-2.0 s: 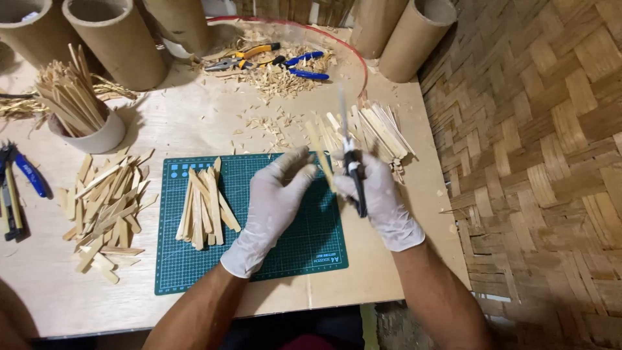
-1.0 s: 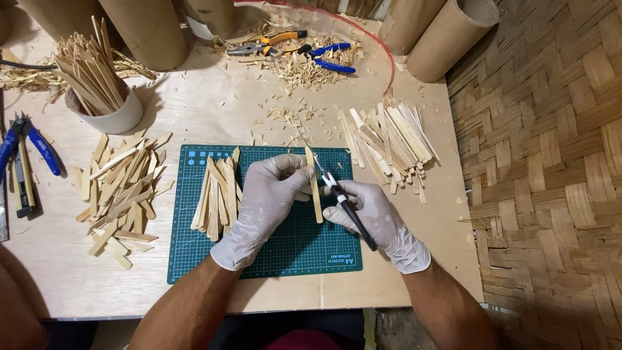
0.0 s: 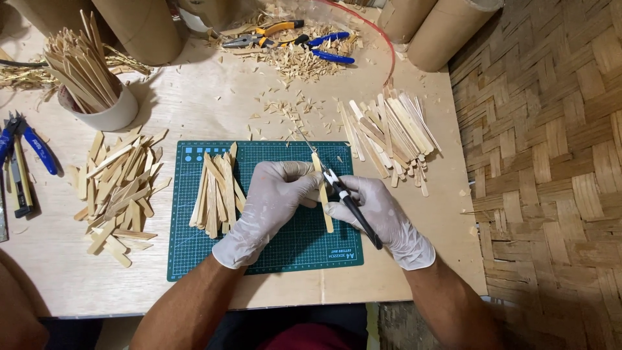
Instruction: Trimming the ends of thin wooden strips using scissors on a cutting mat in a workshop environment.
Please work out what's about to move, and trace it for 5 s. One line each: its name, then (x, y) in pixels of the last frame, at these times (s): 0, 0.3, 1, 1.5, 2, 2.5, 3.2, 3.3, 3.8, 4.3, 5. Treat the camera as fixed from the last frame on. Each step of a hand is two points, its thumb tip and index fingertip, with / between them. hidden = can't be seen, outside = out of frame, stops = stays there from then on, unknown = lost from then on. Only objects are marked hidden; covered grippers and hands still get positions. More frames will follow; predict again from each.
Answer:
black and white scissors: (333, 181) (333, 181) (339, 169) (331, 179) (331, 178) (335, 181) (334, 180) (334, 180) (347, 161) (412, 131) (381, 143)
pale wooden stick: (323, 192) (323, 194) (303, 174) (309, 178) (311, 181) (317, 184) (323, 193) (322, 193) (304, 180) (276, 187) (241, 196)
left hand: (327, 175)/(324, 172) (328, 176)/(324, 172) (301, 151)/(318, 146) (313, 155)/(310, 149) (319, 156)/(315, 150) (318, 163)/(313, 156) (324, 170)/(320, 163) (324, 170)/(320, 163) (316, 163)/(305, 149) (243, 167)/(222, 147) (333, 168)/(327, 149)
right hand: (324, 211)/(324, 194) (322, 211)/(324, 196) (325, 200)/(328, 179) (323, 211)/(325, 188) (322, 213)/(322, 192) (327, 211)/(326, 194) (326, 208)/(325, 193) (325, 208)/(325, 193) (330, 188)/(335, 169) (405, 146)/(415, 127) (359, 169)/(369, 154)

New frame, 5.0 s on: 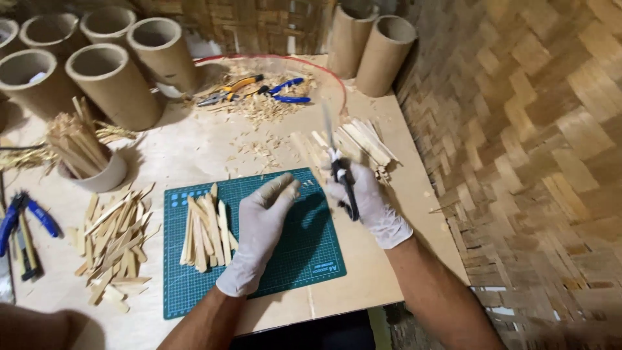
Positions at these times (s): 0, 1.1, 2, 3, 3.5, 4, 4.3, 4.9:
black and white scissors: (336, 160) (302, 195) (301, 193) (302, 195) (302, 197) (302, 197) (302, 198) (305, 182)
tan wooden stick: (307, 160) (292, 203) (292, 204) (281, 201) (282, 201) (283, 201) (285, 202) (275, 200)
left hand: (296, 187)/(291, 174) (286, 191)/(286, 187) (287, 191)/(289, 186) (282, 180)/(277, 176) (283, 180)/(280, 178) (286, 181)/(281, 178) (286, 182)/(281, 180) (281, 179)/(272, 174)
right hand: (321, 185)/(328, 172) (300, 225)/(299, 210) (298, 222)/(297, 209) (299, 225)/(298, 208) (299, 227)/(298, 210) (299, 225)/(298, 211) (300, 225)/(299, 212) (298, 210)/(300, 196)

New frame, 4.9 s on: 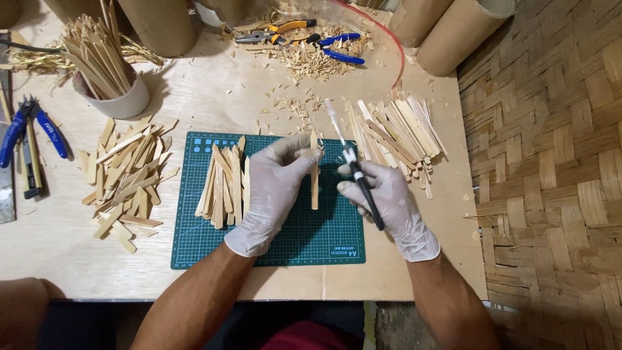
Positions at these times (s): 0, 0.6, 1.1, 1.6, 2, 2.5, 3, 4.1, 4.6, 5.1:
black and white scissors: (350, 158) (433, 126) (411, 133) (401, 132) (395, 131) (394, 130) (406, 138) (387, 138) (471, 120) (452, 118)
left hand: (327, 150)/(315, 141) (237, 145)/(217, 130) (328, 186)/(322, 172) (343, 167)/(339, 157) (337, 173)/(337, 163) (335, 173)/(338, 161) (346, 170)/(340, 151) (345, 168)/(341, 161) (345, 167)/(349, 160) (347, 172)/(352, 166)
right hand: (336, 188)/(339, 172) (408, 150)/(423, 133) (408, 152)/(419, 133) (399, 151)/(410, 129) (400, 156)/(411, 127) (403, 156)/(418, 124) (379, 164)/(390, 139) (380, 157)/(390, 136) (450, 141)/(462, 128) (427, 142)/(444, 119)

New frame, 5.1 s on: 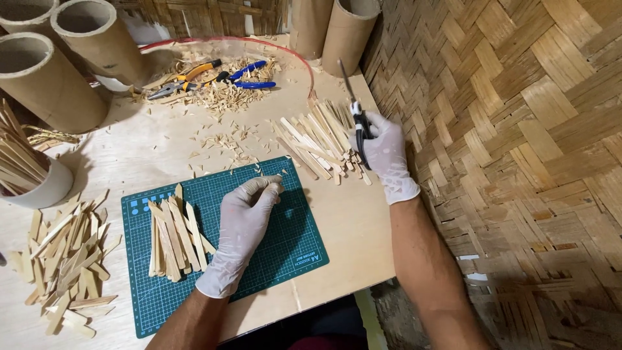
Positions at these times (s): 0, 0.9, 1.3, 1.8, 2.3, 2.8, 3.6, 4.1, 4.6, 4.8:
black and white scissors: (357, 111) (344, 111) (338, 110) (361, 96) (341, 105) (302, 144) (317, 134) (317, 130) (304, 146) (307, 143)
brownish wooden stick: hidden hidden hidden (338, 116) (314, 128) (284, 174) (269, 189) (267, 190) (282, 198) (270, 191)
pile of untrimmed wooden sticks: (321, 139) (315, 139) (309, 139) (314, 137) (307, 137) (307, 137) (315, 137) (313, 135) (324, 137) (324, 137)
left hand: (278, 186)/(282, 179) (277, 186)/(281, 180) (276, 186)/(280, 180) (276, 185)/(280, 178) (281, 185)/(276, 165) (276, 184)/(269, 160) (271, 182)/(271, 176) (269, 182)/(267, 182) (292, 192)/(289, 195) (275, 185)/(281, 186)
right hand: (344, 137)/(352, 114) (336, 133)/(347, 112) (336, 126)/(346, 104) (339, 124)/(354, 103) (313, 134)/(330, 99) (288, 176)/(292, 135) (323, 152)/(325, 128) (314, 151)/(318, 121) (287, 177)/(291, 149) (294, 176)/(294, 147)

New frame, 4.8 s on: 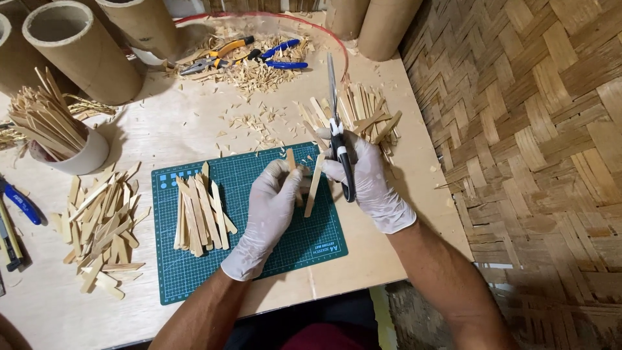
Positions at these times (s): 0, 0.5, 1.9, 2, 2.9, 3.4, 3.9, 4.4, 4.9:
black and white scissors: (336, 130) (316, 144) (293, 172) (293, 172) (287, 166) (299, 153) (299, 160) (294, 168) (297, 171)
brownish wooden stick: (294, 177) (267, 178) (235, 167) (235, 167) (237, 165) (249, 161) (236, 165) stops
pale wooden stick: (314, 186) (289, 184) (271, 181) (272, 180) (274, 184) (282, 176) (274, 177) (275, 179) (279, 181)
left hand: (300, 172)/(306, 173) (291, 168)/(288, 153) (274, 154)/(271, 151) (274, 156)/(271, 153) (277, 159)/(275, 152) (275, 153)/(276, 145) (272, 154)/(267, 151) (276, 156)/(270, 155) (279, 159)/(274, 157)
right hand: (320, 164)/(323, 133) (306, 176)/(306, 152) (290, 203)/(289, 188) (291, 202)/(289, 187) (279, 192)/(283, 186) (289, 187)/(290, 167) (297, 190)/(297, 177) (292, 199)/(290, 183) (297, 204)/(293, 187)

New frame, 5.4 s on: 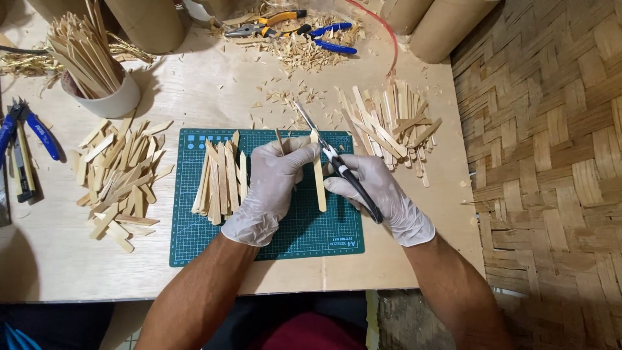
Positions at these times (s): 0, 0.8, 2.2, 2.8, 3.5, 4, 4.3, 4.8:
black and white scissors: (332, 156) (329, 157) (340, 142) (334, 155) (332, 158) (331, 155) (329, 155) (335, 142)
brownish wooden stick: (280, 143) (279, 143) hidden (312, 164) (312, 166) (316, 172) (316, 173) (308, 135)
left hand: (325, 146)/(318, 145) (321, 149)/(314, 148) (243, 119)/(251, 114) (324, 138)/(319, 133) (324, 140)/(321, 139) (330, 145)/(326, 141) (326, 144)/(324, 141) (311, 133)/(316, 130)
right hand: (326, 186)/(321, 174) (323, 186)/(321, 175) (329, 172)/(331, 153) (328, 185)/(326, 166) (324, 190)/(324, 173) (322, 184)/(320, 171) (320, 185)/(320, 174) (323, 172)/(325, 157)

